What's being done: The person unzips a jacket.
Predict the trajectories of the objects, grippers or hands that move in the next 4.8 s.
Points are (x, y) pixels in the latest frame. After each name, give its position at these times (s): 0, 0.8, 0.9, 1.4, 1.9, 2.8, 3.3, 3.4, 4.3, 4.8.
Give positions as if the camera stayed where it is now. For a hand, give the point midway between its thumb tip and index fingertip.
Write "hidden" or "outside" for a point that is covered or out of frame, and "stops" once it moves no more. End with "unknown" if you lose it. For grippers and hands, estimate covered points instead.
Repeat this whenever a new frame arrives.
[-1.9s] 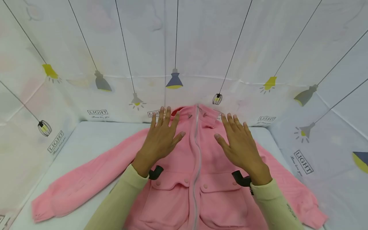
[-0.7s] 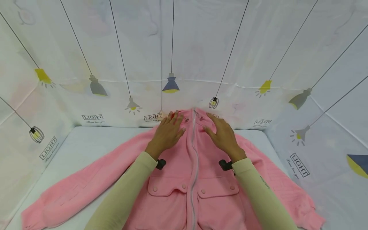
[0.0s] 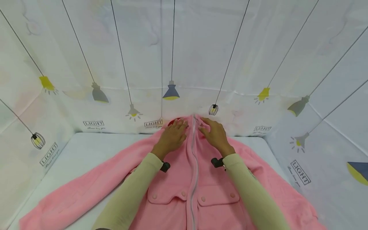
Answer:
right hand: (204, 122) (198, 120) (198, 120) (199, 119) (199, 121) (199, 128) (198, 132) (198, 132) (198, 136) (198, 136)

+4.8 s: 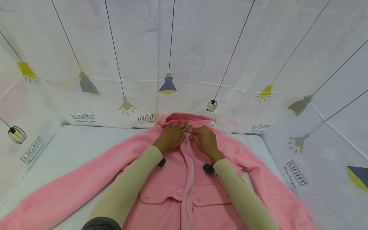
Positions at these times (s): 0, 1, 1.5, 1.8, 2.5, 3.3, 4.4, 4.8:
left hand: (193, 129) (191, 131) (191, 131) (189, 136) (187, 143) (189, 148) (177, 158) (188, 149)
right hand: (195, 133) (194, 145) (195, 151) (196, 150) (195, 152) (194, 153) (197, 143) (195, 145)

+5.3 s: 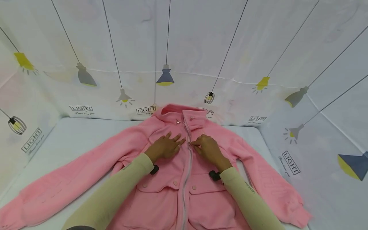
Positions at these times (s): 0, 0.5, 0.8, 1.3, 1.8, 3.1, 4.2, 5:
right hand: (195, 145) (194, 147) (194, 151) (195, 163) (194, 171) (197, 198) (201, 218) (200, 222)

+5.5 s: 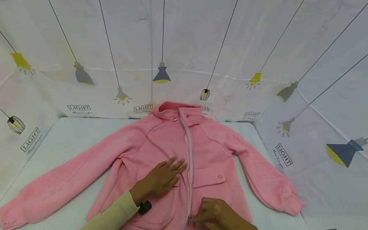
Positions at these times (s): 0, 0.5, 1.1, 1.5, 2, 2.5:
right hand: (198, 220) outside outside outside outside outside

